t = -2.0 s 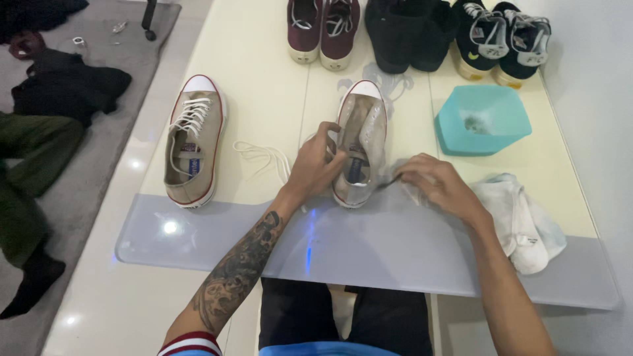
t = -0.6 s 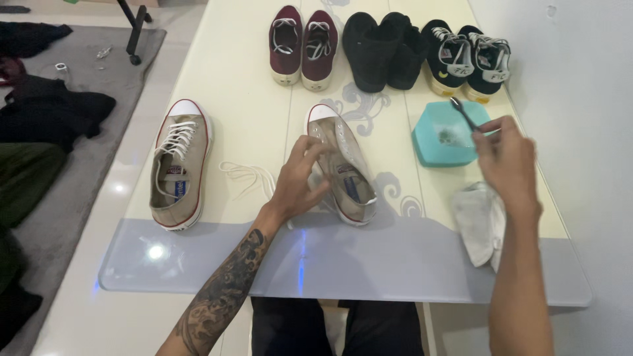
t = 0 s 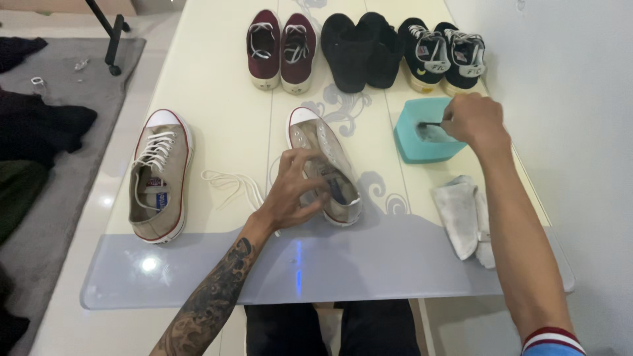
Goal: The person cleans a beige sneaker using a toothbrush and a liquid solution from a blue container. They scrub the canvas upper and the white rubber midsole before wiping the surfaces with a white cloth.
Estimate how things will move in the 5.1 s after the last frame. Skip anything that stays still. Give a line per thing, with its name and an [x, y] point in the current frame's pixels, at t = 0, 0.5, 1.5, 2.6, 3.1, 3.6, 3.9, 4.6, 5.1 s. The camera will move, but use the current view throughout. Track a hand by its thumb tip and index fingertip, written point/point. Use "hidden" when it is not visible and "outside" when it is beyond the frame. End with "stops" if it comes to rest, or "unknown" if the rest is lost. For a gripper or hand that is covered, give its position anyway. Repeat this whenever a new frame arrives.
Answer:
unlaced beige sneaker: [324, 164] [321, 165] [310, 158] stops
black and green toothbrush: [447, 125] [472, 143] [365, 210] [361, 209] [363, 207] [362, 200] [365, 195] stops
left hand: [328, 193]/[328, 190] [338, 202]/[333, 201] [321, 191]/[318, 195] stops
right hand: [456, 124]/[445, 125] [469, 144]/[473, 142] [364, 208]/[366, 205] [359, 208]/[362, 206] [364, 205]/[366, 200] [360, 200]/[359, 193] [365, 198]/[364, 191] stops

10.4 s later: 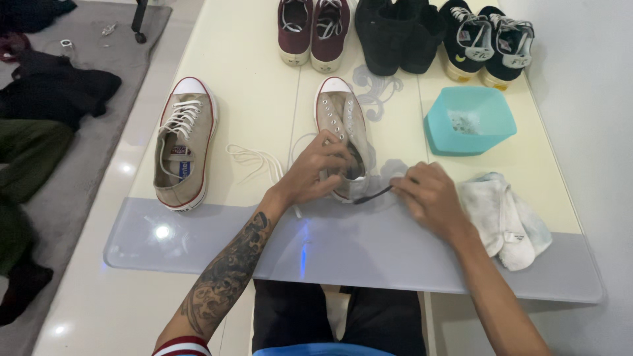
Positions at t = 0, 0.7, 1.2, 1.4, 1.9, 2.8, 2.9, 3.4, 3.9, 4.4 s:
black and green toothbrush: [391, 188] [402, 178] [383, 181] [381, 182] [392, 171] [383, 182] [388, 176] [379, 181] [380, 181] [391, 171]
right hand: [394, 185]/[394, 186] [404, 179]/[401, 176] [386, 178]/[383, 174] [383, 180]/[379, 175] [393, 171]/[389, 166] [384, 180]/[378, 179] [390, 175]/[384, 172] [381, 180]/[376, 176] [382, 181]/[377, 176] [391, 171]/[384, 167]

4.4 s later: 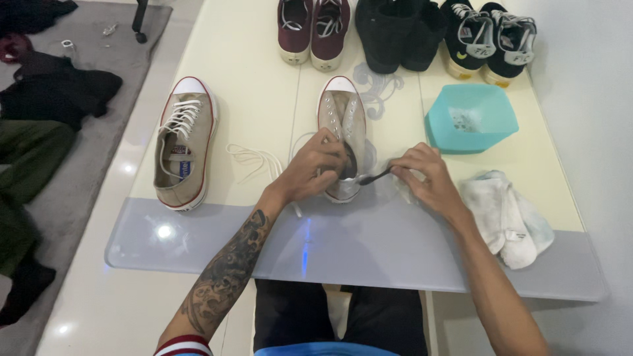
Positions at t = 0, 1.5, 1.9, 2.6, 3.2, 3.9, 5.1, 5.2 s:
black and green toothbrush: [391, 170] [381, 192] [383, 189] [380, 195] [383, 190] [381, 192] [383, 196] [386, 190]
right hand: [391, 170]/[384, 166] [382, 191]/[375, 189] [384, 188]/[380, 187] [379, 193]/[376, 192] [384, 189]/[380, 189] [379, 192]/[380, 192] [381, 198]/[381, 198] [387, 191]/[388, 190]

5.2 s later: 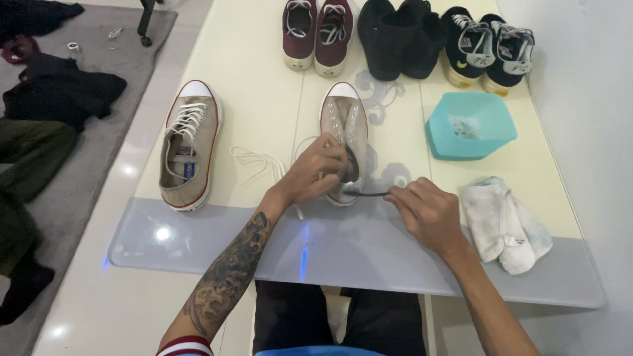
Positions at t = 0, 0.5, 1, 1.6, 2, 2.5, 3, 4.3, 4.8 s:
left hand: [339, 177]/[337, 184] [339, 178]/[336, 182] [340, 179]/[338, 184] [340, 178]/[336, 183] [340, 178]/[337, 185] [340, 178]/[337, 183] [338, 179]/[335, 184] [330, 171]/[348, 159] [331, 171]/[348, 161]
right hand: [388, 194]/[389, 194] [388, 197]/[387, 197] [388, 198]/[386, 196] [391, 193]/[386, 191] [391, 189]/[385, 186] [390, 189]/[390, 185] [385, 195]/[386, 194] [392, 180]/[387, 196] [385, 194]/[383, 192]

